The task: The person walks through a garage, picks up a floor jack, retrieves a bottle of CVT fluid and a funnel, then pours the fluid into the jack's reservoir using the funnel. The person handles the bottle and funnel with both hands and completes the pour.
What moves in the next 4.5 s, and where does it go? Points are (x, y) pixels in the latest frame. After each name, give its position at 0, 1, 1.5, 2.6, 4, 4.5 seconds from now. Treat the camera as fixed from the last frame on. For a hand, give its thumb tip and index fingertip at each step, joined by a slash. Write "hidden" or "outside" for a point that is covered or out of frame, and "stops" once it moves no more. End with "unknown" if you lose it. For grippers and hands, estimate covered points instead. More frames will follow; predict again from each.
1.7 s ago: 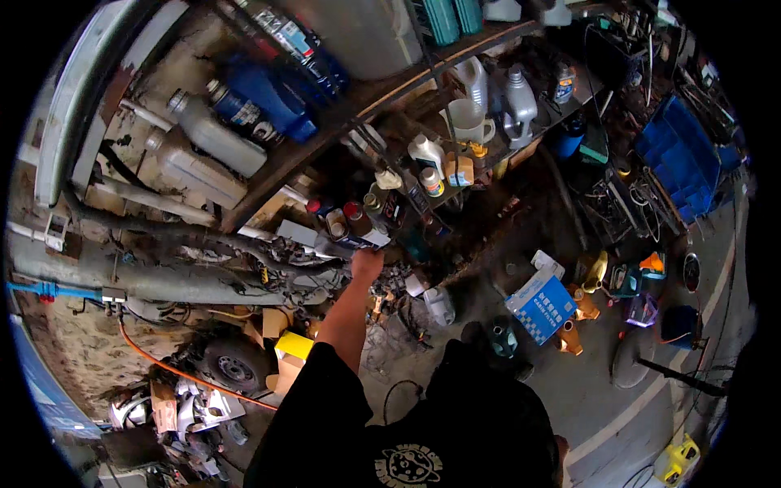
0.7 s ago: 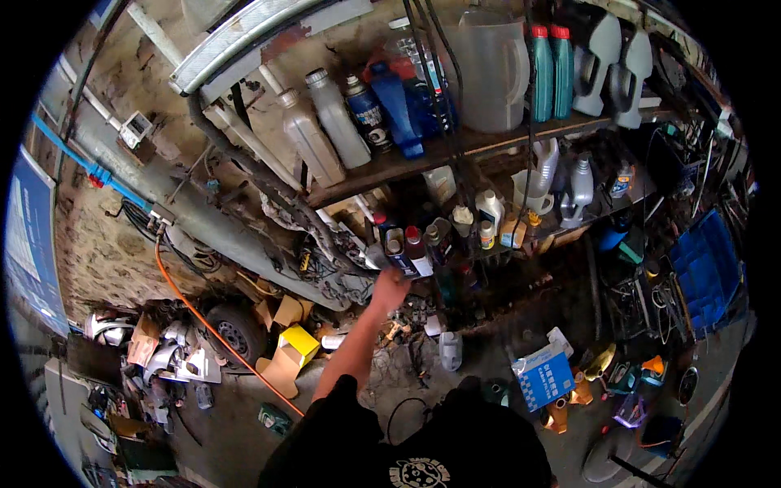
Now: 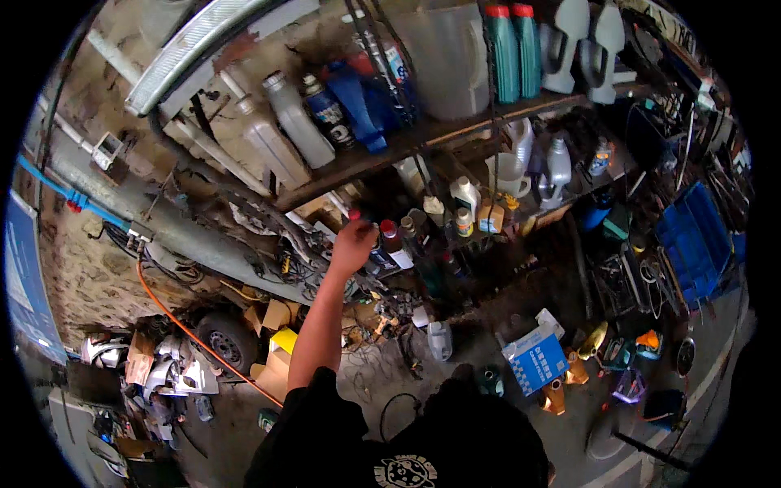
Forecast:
dark blue CVT fluid can: (415, 233) (408, 233) (404, 233) outside hidden hidden
left hand: (373, 232)/(368, 228) (418, 231)/(404, 216) (404, 228)/(387, 214) outside unknown
right hand: (542, 458)/(544, 458) outside outside outside unknown

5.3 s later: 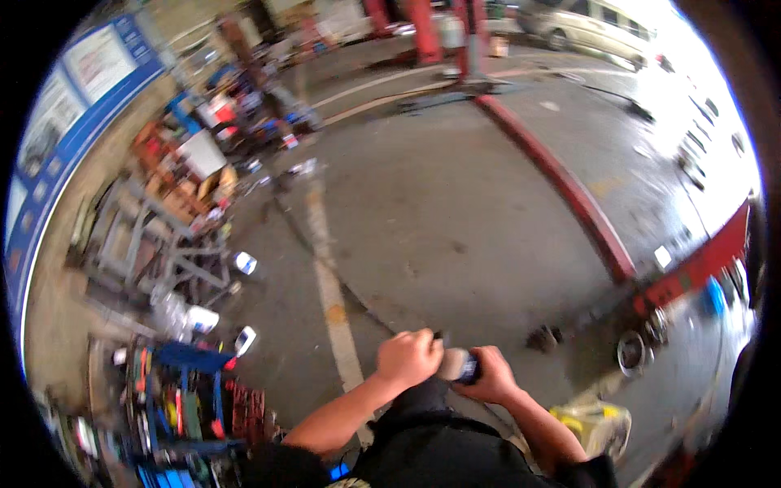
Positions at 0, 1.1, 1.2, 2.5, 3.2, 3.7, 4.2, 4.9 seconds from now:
dark blue CVT fluid can: (459, 365) (548, 111) (551, 110) (598, 67) (612, 64) (611, 55) (616, 54) (621, 57)
left hand: (439, 341)/(424, 347) (541, 99)/(538, 97) (542, 99)/(541, 95) (594, 59)/(591, 59) (607, 57)/(609, 57) (607, 49)/(607, 49) (613, 49)/(613, 49) (617, 51)/(618, 51)
right hand: (459, 386)/(470, 353) (549, 126)/(553, 119) (551, 123)/(556, 117) (598, 74)/(602, 71) (612, 70)/(615, 69) (613, 61)/(613, 59) (617, 58)/(619, 57) (622, 59)/(622, 59)

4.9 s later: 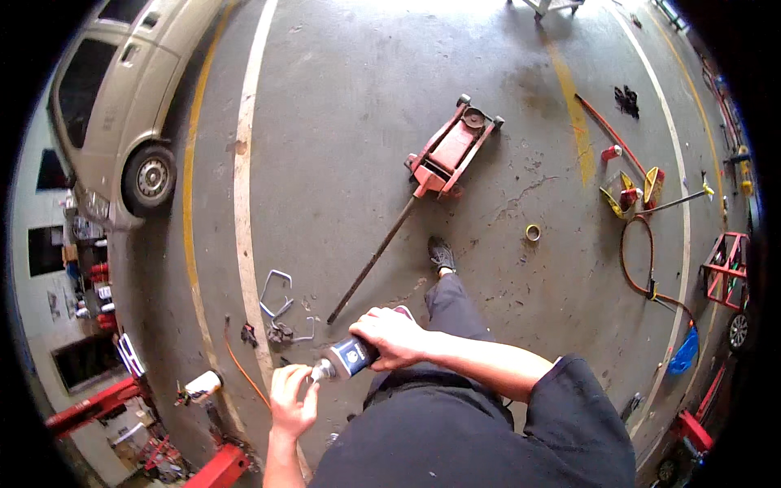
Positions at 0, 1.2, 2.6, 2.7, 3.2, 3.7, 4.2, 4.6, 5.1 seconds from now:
dark blue CVT fluid can: (350, 356) (368, 379) (387, 452) (384, 452) (383, 445) (346, 442) (378, 471) outside outside
left hand: (316, 385)/(308, 371) (357, 411)/(339, 405) (388, 474)/(376, 474) (385, 474)/(373, 474) (385, 469)/(372, 470) (361, 469)/(345, 470) outside outside outside
right hand: (374, 362)/(354, 332) (398, 364)/(359, 351) (407, 434)/(371, 434) (405, 435)/(368, 433) (404, 429)/(367, 428) (364, 423)/(332, 429) (385, 454)/(364, 465) outside outside

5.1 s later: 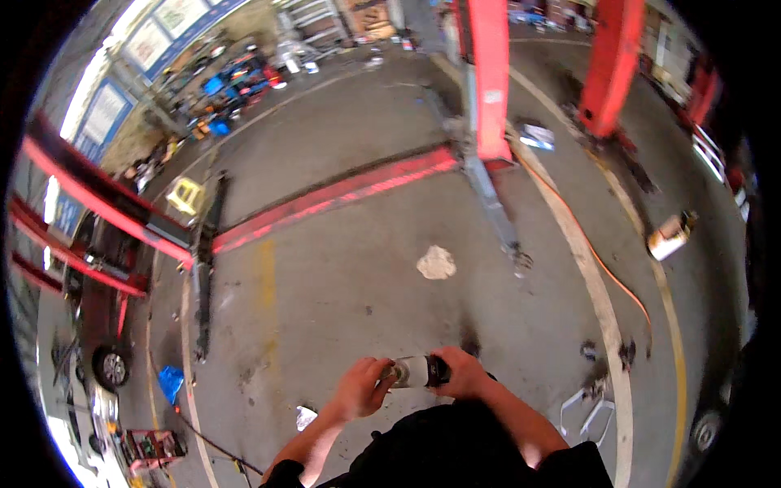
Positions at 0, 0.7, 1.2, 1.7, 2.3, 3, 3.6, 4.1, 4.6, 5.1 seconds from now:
dark blue CVT fluid can: (420, 371) (328, 202) (285, 141) (252, 116) (230, 108) (197, 127) (202, 121) (200, 120) (191, 123) (187, 124)
left hand: (390, 378)/(390, 366) (307, 211)/(304, 202) (271, 148)/(268, 137) (233, 154)/(233, 155) (212, 143)/(213, 145) (196, 151)/(196, 153) (191, 156)/(191, 158) (197, 180)/(199, 182) (195, 171)/(196, 173) (178, 173)/(180, 174)
right hand: (431, 390)/(431, 358) (345, 214)/(340, 198) (297, 147)/(291, 145) (252, 112)/(255, 113) (229, 103)/(231, 104) (196, 123)/(198, 126) (201, 120)/(203, 118) (199, 119)/(202, 117) (191, 122)/(194, 120) (187, 125)/(189, 122)

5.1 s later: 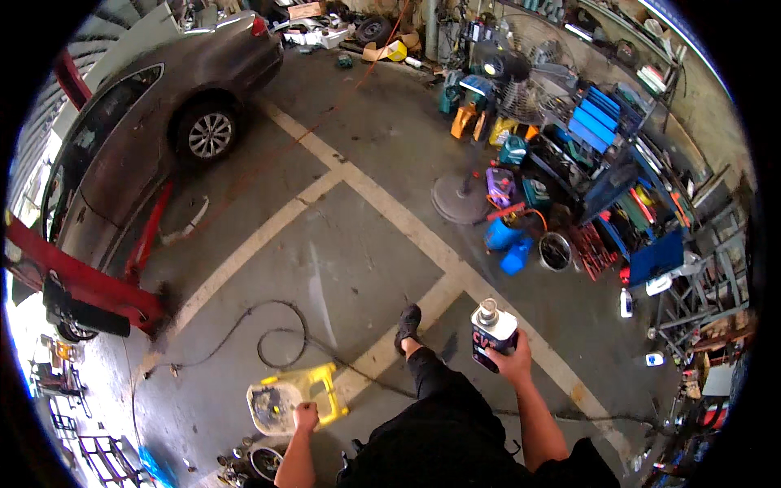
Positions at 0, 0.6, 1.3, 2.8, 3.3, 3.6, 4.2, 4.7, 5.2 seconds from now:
dark blue CVT fluid can: (494, 337) (394, 106) (423, 86) (468, 25) (486, 27) (489, 31) (486, 26) stops
white OTR6 fluid can with red cap: hidden (481, 31) (481, 31) (481, 31) (481, 31) (481, 31) (483, 32) (470, 23) (451, 10)
left hand: (313, 403)/(315, 408) (300, 289)/(302, 295) (290, 129)/(289, 133) (366, 53)/(365, 55) (371, 47)/(369, 49) (372, 44)/(370, 46) (374, 43)/(371, 45) (383, 40)/(380, 41) (440, 13)/(442, 15)
right hand: (486, 350)/(506, 326) (403, 147)/(415, 133) (424, 109)/(440, 112) (465, 37)/(475, 43) (483, 38)/(492, 43) (486, 42)/(495, 46) (475, 36)/(486, 40) (474, 28)/(480, 31) (457, 13)/(466, 19)

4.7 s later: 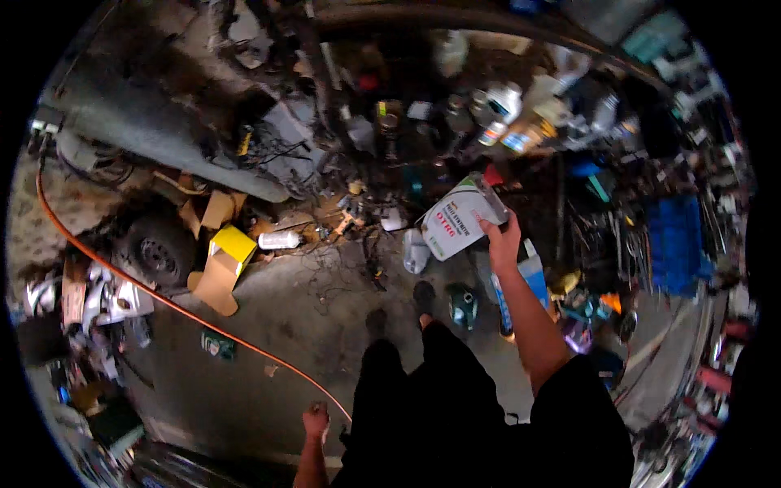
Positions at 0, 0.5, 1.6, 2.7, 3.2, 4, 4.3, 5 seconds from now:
white OTR6 fluid can with red cap: (464, 217) (506, 378) outside outside outside outside outside (636, 482)
left hand: (323, 403)/(323, 409) (391, 323)/(392, 307) outside/(531, 476) outside (533, 486)/(544, 484) outside outside (633, 477)/(637, 472)
right hand: (482, 220)/(493, 204) (540, 368)/(550, 336) outside outside outside/(535, 484) outside outside (623, 480)/(631, 475)

